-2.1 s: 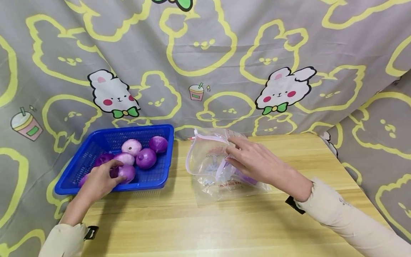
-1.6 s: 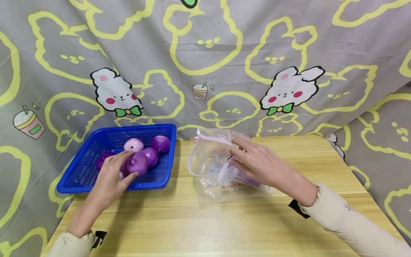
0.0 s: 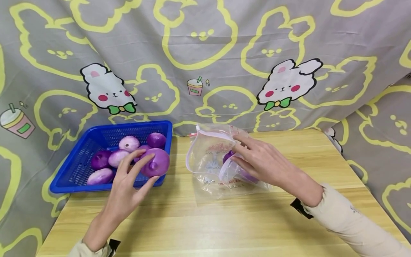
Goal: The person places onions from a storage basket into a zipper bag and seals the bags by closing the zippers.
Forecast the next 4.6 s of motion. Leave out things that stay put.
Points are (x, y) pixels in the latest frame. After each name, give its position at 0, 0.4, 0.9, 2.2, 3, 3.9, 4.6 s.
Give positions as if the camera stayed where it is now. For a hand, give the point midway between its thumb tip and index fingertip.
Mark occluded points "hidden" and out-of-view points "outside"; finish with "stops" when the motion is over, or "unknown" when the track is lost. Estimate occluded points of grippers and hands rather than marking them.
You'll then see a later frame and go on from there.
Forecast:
purple onion: (155, 163) (160, 164) (176, 162) (194, 163) (223, 164) stops
left hand: (155, 167) (160, 168) (174, 167) (196, 168) (191, 172) (169, 167) (152, 160)

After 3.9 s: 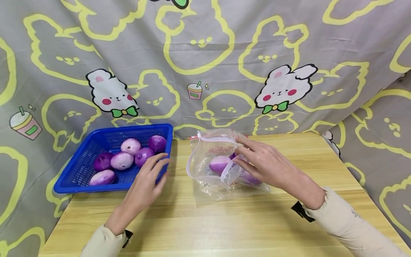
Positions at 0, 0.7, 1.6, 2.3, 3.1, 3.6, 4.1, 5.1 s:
dark purple onion: (145, 157) (145, 157) (147, 157) (149, 162) (151, 156) (155, 153) (163, 153) (198, 164)
left hand: (169, 168) (152, 161) (147, 158) (150, 162) (152, 155) (156, 154) (163, 156) (198, 170)

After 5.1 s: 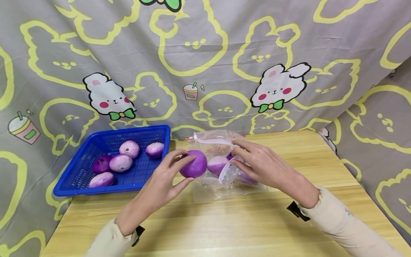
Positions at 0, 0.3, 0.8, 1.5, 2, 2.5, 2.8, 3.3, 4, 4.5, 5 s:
dark purple onion: (193, 163) (206, 163) (209, 164) (212, 170) stops
pale purple onion: (155, 150) (155, 150) (155, 150) (155, 150) (155, 150) (155, 150) (155, 150) (157, 150) (155, 155) (152, 165) (148, 159)
left hand: (194, 169) (205, 168) (205, 165) (181, 169) (161, 159) (154, 155) (154, 155) (156, 155) (157, 157) (154, 163) (153, 155)

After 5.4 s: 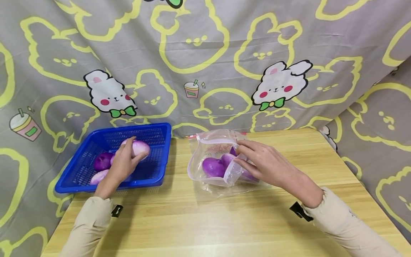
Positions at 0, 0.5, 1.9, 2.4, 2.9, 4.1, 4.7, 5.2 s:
pale purple onion: (139, 150) (148, 150) (157, 153) (165, 154) (181, 155) (205, 157) (225, 144) (225, 144)
left hand: (140, 145) (145, 151) (159, 151) (165, 153) (181, 155) (208, 158) (205, 155) (194, 156)

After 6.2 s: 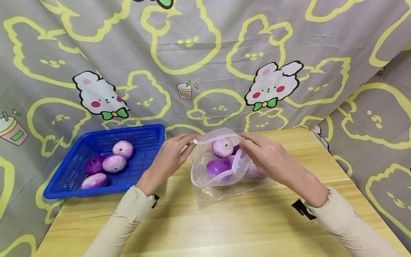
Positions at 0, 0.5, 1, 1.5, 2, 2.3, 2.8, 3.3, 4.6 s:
clear zipper bag: (227, 163) (227, 162) (215, 167) (215, 166) (221, 166) (222, 164) (219, 164) stops
dark purple onion: (218, 170) (214, 177) hidden hidden hidden hidden hidden hidden hidden
pale purple onion: (223, 147) (213, 158) (193, 163) (208, 178) (214, 159) (218, 159) (219, 161) hidden (202, 167)
left hand: (197, 141) (190, 142) (183, 146) (169, 143) (166, 146) (177, 149) (184, 150) (184, 152) (188, 156)
right hand: (242, 148) (252, 136) (242, 176) (259, 166) (274, 131) (272, 131) (248, 130) (191, 148) (197, 155)

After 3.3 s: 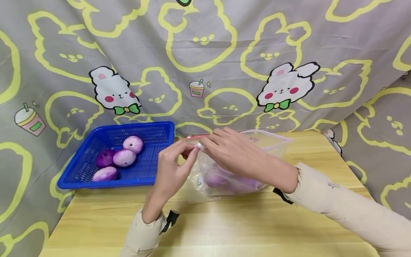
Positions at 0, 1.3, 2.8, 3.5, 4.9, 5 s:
clear zipper bag: (233, 166) (231, 168) (226, 170) stops
left hand: (197, 150) (201, 155) (195, 150) (195, 151) (183, 151) (181, 151)
right hand: (204, 147) (210, 155) (221, 149) (234, 148) (269, 140) (271, 140)

